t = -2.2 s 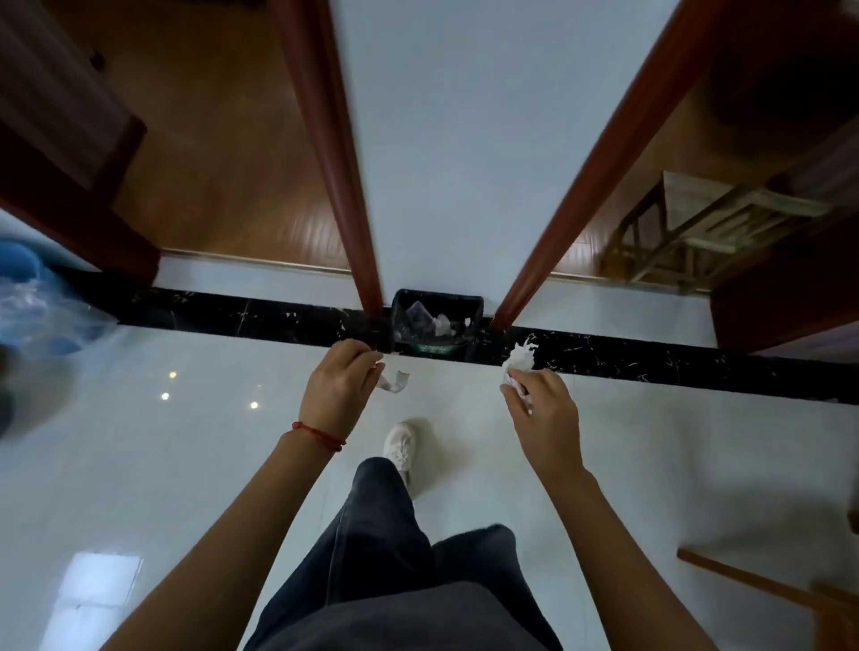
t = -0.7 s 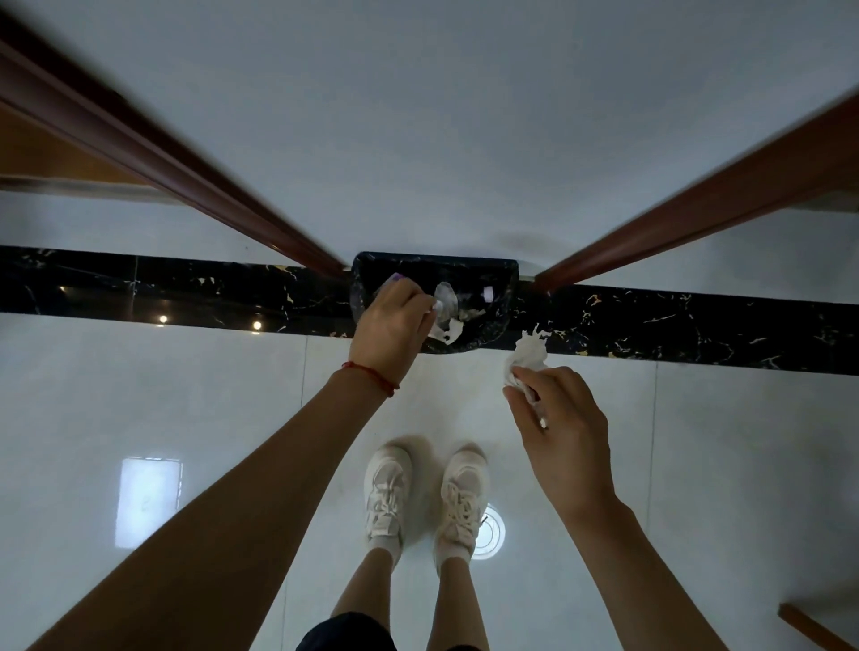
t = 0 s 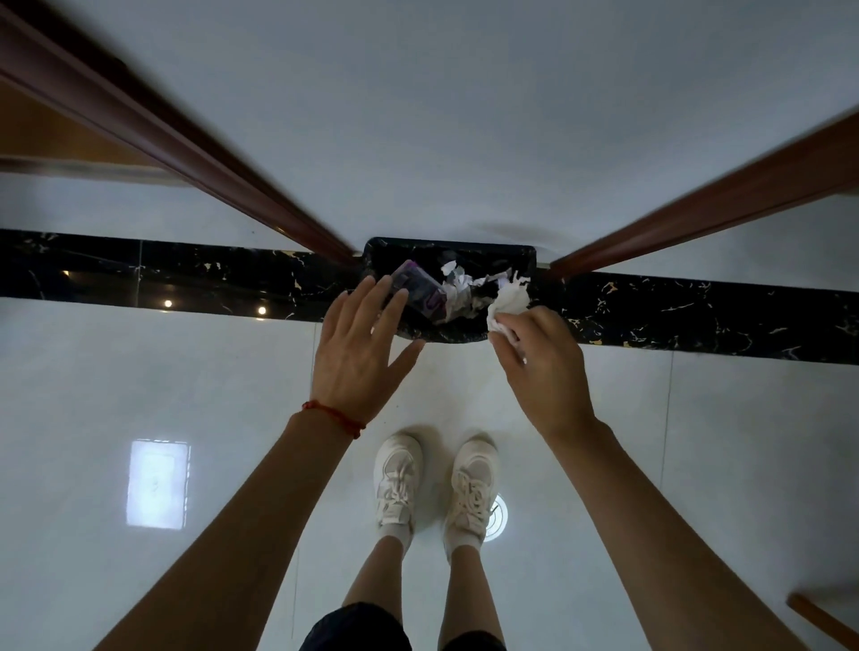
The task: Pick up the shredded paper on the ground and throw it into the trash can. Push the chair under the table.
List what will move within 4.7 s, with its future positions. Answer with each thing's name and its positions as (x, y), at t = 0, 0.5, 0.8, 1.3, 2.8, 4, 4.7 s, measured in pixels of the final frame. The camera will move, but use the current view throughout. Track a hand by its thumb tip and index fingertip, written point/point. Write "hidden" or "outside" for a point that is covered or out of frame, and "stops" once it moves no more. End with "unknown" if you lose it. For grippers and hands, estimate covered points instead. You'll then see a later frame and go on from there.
crumpled white shredded paper wad: (509, 305) (443, 278) (452, 301) (452, 301) hidden hidden hidden
left hand: (415, 338)/(395, 296) (386, 339)/(364, 302) (385, 363)/(356, 307) outside/(282, 471) unknown
right hand: (495, 333)/(500, 322) (470, 306)/(488, 279) (503, 344)/(544, 294) (759, 615)/(856, 475) unknown

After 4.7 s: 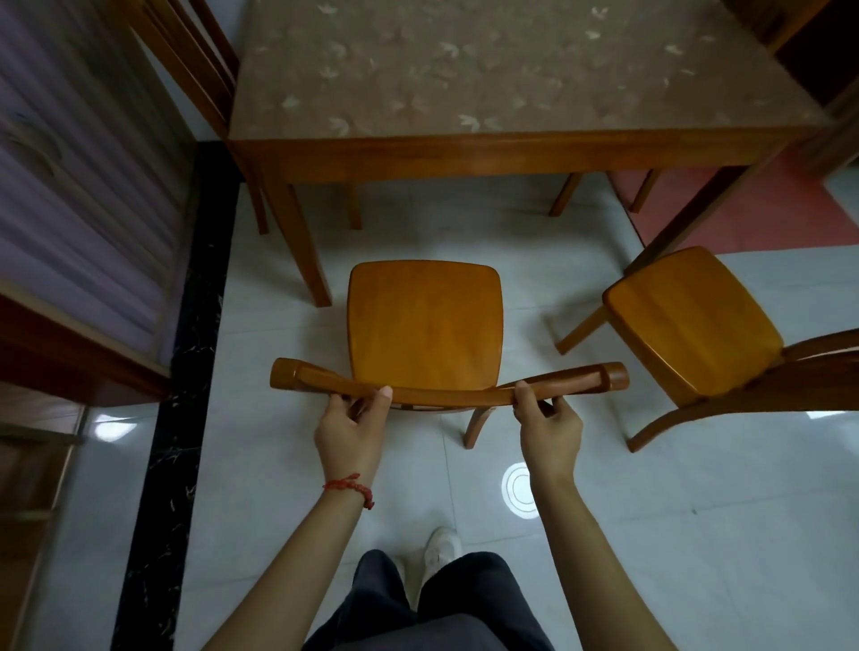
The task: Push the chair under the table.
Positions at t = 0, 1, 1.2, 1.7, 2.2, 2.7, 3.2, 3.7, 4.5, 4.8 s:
wooden dining chair: (429, 362) (428, 288) (427, 275) (425, 257) (426, 238) (428, 236) (426, 235) (425, 225) stops
left hand: (384, 386)/(370, 383) (393, 224)/(384, 234) (396, 195)/(388, 205) (395, 146)/(387, 157) (400, 115)/(391, 124) (405, 108)/(397, 118) (405, 104)/(391, 116) (446, 168)/(440, 140) (662, 300)/(681, 270) (780, 434)/(811, 404)
right hand: (519, 381)/(520, 390) (505, 227)/(504, 242) (502, 195)/(501, 211) (491, 147)/(489, 161) (490, 115)/(489, 133) (493, 105)/(491, 122) (493, 104)/(496, 119) (528, 168)/(555, 155) (754, 404)/(802, 418) outside

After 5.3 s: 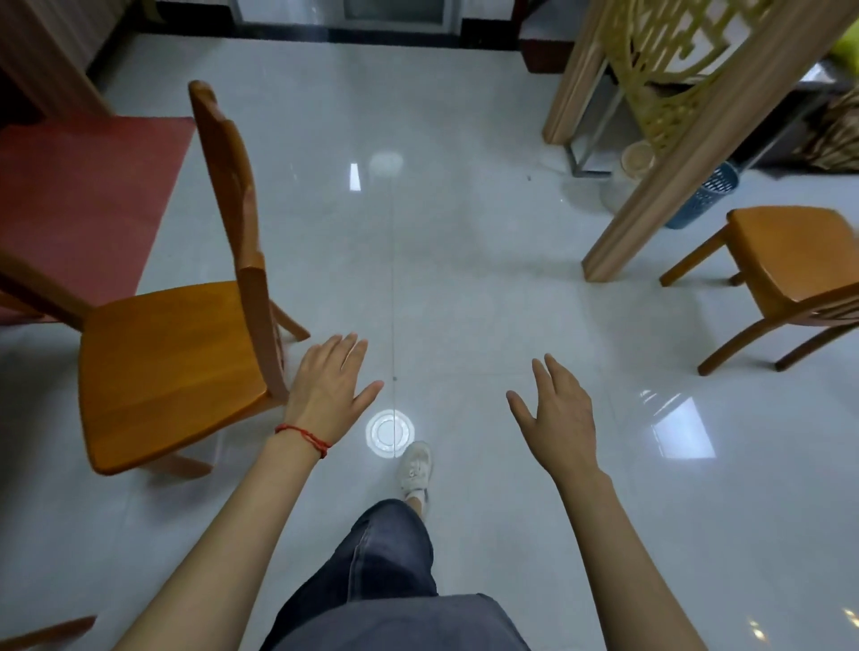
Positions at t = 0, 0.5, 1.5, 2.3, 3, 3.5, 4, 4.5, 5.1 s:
wooden dining chair: (215, 336) (215, 336) (215, 336) (215, 336) (218, 342) (179, 359) (129, 380) (65, 403) (31, 418)
left hand: (375, 382)/(356, 342) (409, 249)/(394, 219) (368, 147)/(338, 144) (327, 180)/(311, 207) (234, 189)/(252, 210) (168, 218)/(181, 246) (61, 255)/(84, 284) outside outside
right hand: (511, 391)/(536, 360) (526, 230)/(546, 209) (413, 100)/(403, 81) (293, 114)/(261, 106) (217, 132)/(230, 145) (161, 153)/(175, 160) (67, 176)/(89, 186) outside outside

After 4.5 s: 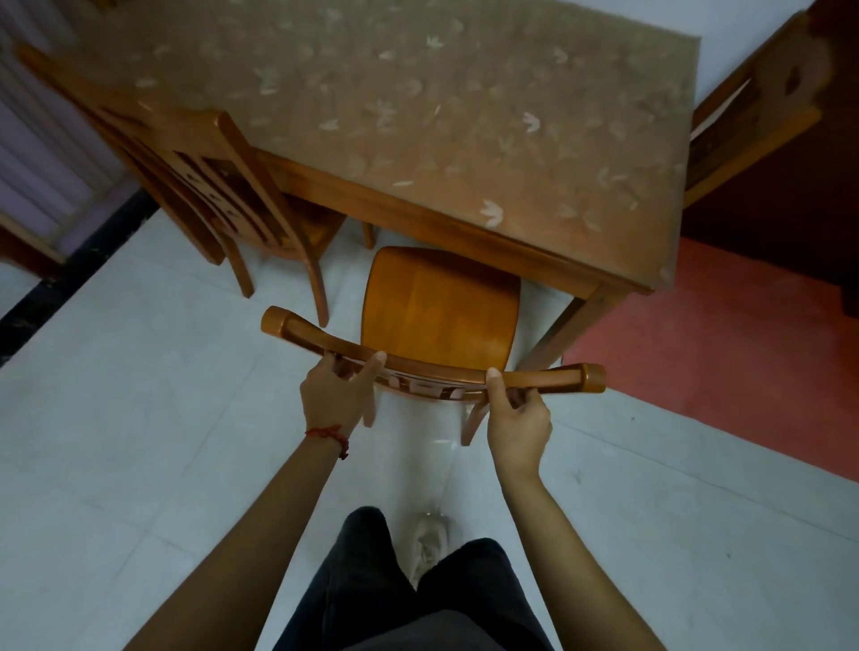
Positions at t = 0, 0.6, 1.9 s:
wooden dining chair: (436, 346) (433, 317) (445, 295)
left hand: (380, 349)/(367, 360) (372, 250)/(359, 257) (391, 204)/(378, 206)
right hand: (496, 369)/(497, 379) (470, 281)/(468, 294) (483, 232)/(483, 253)

